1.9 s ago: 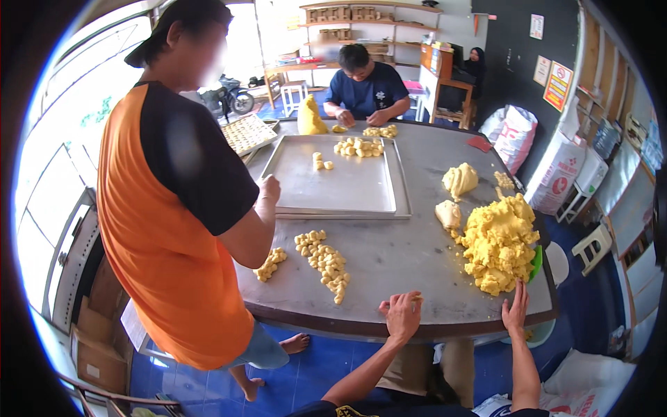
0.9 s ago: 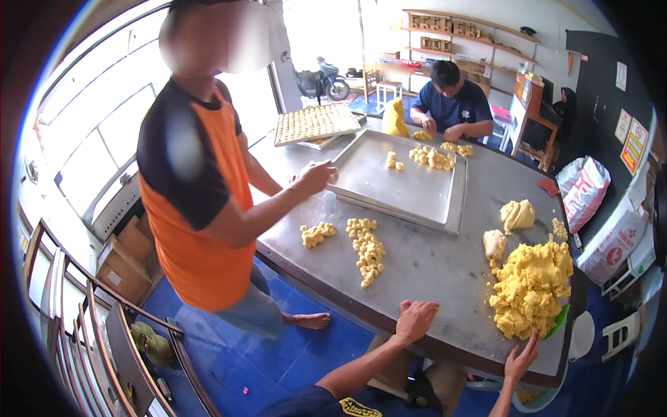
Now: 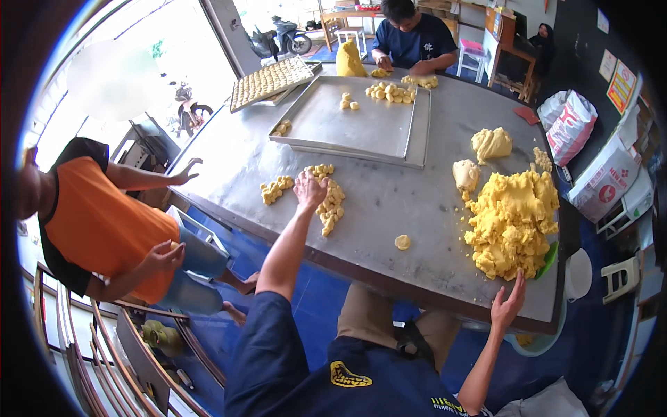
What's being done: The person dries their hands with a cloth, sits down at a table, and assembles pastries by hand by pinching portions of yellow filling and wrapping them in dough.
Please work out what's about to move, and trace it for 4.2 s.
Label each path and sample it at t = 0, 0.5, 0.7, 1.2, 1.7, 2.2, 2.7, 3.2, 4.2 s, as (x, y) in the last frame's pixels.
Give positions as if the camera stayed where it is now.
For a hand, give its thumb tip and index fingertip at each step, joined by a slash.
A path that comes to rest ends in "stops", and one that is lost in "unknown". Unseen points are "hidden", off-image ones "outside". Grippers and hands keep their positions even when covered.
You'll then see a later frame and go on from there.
pile of small dough pieces: (328, 200) (329, 198) (326, 202) (332, 204) (331, 205) (336, 211) (382, 219) (377, 204) (378, 215)
left hand: (331, 178)/(314, 168) (332, 169)/(319, 156) (337, 178)/(327, 162) (343, 189)/(336, 176) (346, 203)/(339, 187) (346, 215)/(344, 195) (381, 211)/(387, 203) (394, 217)/(401, 206) (427, 234)/(424, 227)
right hand: (507, 287)/(524, 269) (507, 286)/(524, 269) (507, 287)/(524, 269) (507, 288)/(524, 270) (506, 289)/(523, 270) (507, 289)/(524, 272) (509, 290)/(524, 271) (508, 284)/(528, 268) (488, 284)/(499, 275)

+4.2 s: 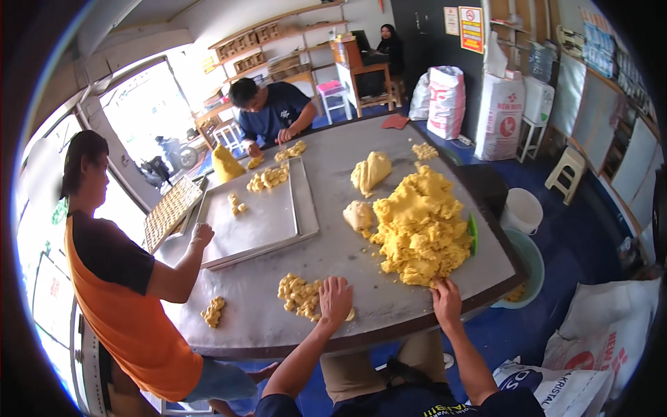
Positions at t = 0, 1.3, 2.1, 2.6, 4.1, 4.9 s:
left hand: (352, 285)/(346, 281) (353, 314)/(349, 308) (344, 313)/(341, 306) (342, 311)/(341, 306) (364, 313)/(363, 312) (369, 314)/(362, 308)
right hand: (432, 289)/(437, 276) (434, 286)/(432, 280) (425, 308)/(410, 300) (408, 303)/(390, 297) (365, 314)/(356, 303) (361, 305)/(360, 296)

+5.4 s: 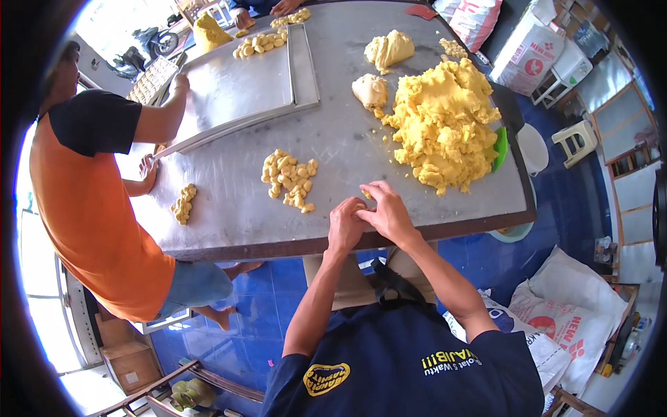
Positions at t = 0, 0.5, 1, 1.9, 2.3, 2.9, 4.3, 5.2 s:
round dough wrapper: (355, 211) (354, 210) (350, 210) (344, 210) (344, 210) (268, 130) (223, 97) (223, 97)
left hand: (368, 210)/(363, 200) (367, 208)/(358, 200) (358, 195)/(359, 204) (342, 205)/(341, 197) (345, 168)/(338, 167) (287, 168)/(279, 163) (358, 184)/(348, 175) (338, 207)/(335, 204)
right hand: (361, 206)/(363, 182) (360, 207)/(358, 202) (420, 176)/(434, 154) (421, 202)/(433, 182) (425, 199)/(444, 176) (427, 195)/(441, 177) (434, 212)/(437, 198) (448, 218)/(444, 201)

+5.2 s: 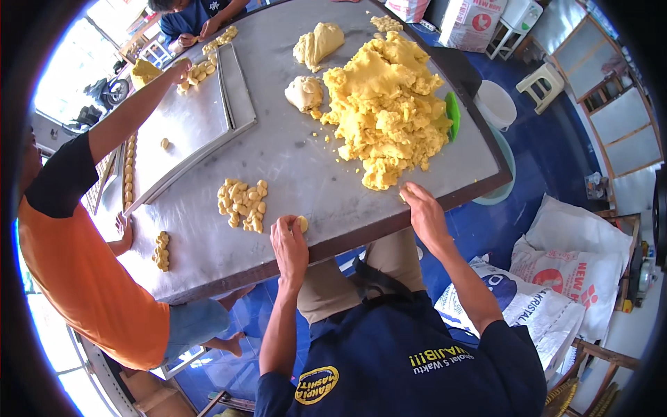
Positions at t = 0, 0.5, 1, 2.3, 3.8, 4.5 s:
round dough wrapper: (302, 223) (343, 205) (322, 211) (300, 213) (307, 225) (186, 105)
left hand: (298, 220)/(295, 217) (332, 202)/(337, 201) (332, 213)/(323, 204) (288, 203)/(302, 194) (297, 215)/(293, 204) (260, 209)/(255, 203)
right hand: (414, 200)/(405, 185) (348, 206)/(343, 194) (326, 221)/(320, 213) (386, 200)/(382, 179) (381, 193)/(381, 171) (391, 187)/(385, 169)

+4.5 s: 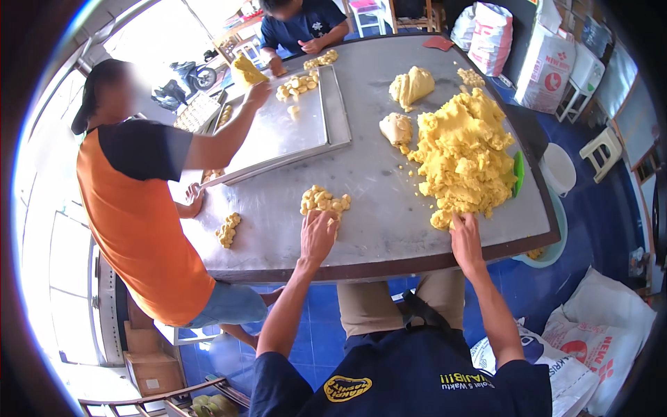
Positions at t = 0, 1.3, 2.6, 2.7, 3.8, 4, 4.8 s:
portion of yellow filling: hidden (469, 227) (399, 236) (399, 238) (379, 245) (391, 235) (393, 237)
left hand: (338, 220)/(336, 213) (378, 231)/(370, 220) (373, 237)/(367, 231) (373, 235)/(368, 231) (393, 244)/(387, 239) stops
right hand: (455, 229)/(453, 212) (470, 236)/(464, 222) (403, 251)/(394, 230) (403, 252)/(395, 231) (386, 242)/(383, 234) (387, 241)/(390, 225) (383, 245)/(391, 232)

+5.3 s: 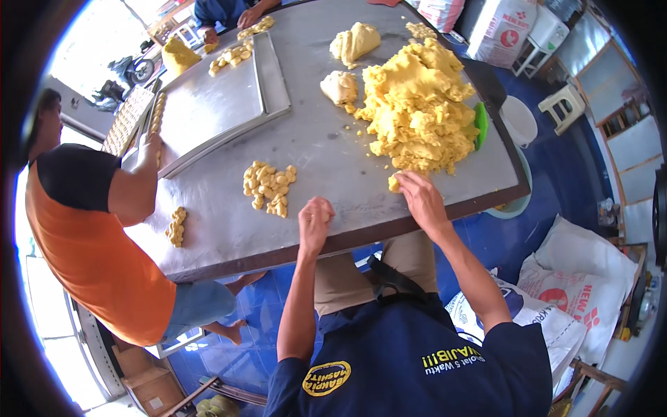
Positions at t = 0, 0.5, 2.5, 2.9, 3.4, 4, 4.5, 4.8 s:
round dough wrapper: (332, 211) (325, 208) hidden (194, 87) hidden hidden hidden hidden
round dough wrapper: hidden hidden hidden hidden (330, 212) (323, 210) (347, 199) (342, 211)
left hand: (322, 196)/(336, 202) (330, 204)/(328, 201) (336, 205)/(323, 195) (338, 181)/(329, 169) (324, 184)/(317, 181) (316, 206)/(312, 203) (337, 197)/(342, 194) (349, 209)/(342, 204)
right hand: (403, 187)/(400, 174) (410, 186)/(406, 166) (412, 183)/(401, 165) (407, 188)/(405, 173) (416, 204)/(415, 180) (395, 209)/(387, 190) (355, 206)/(348, 193) (347, 212)/(343, 202)

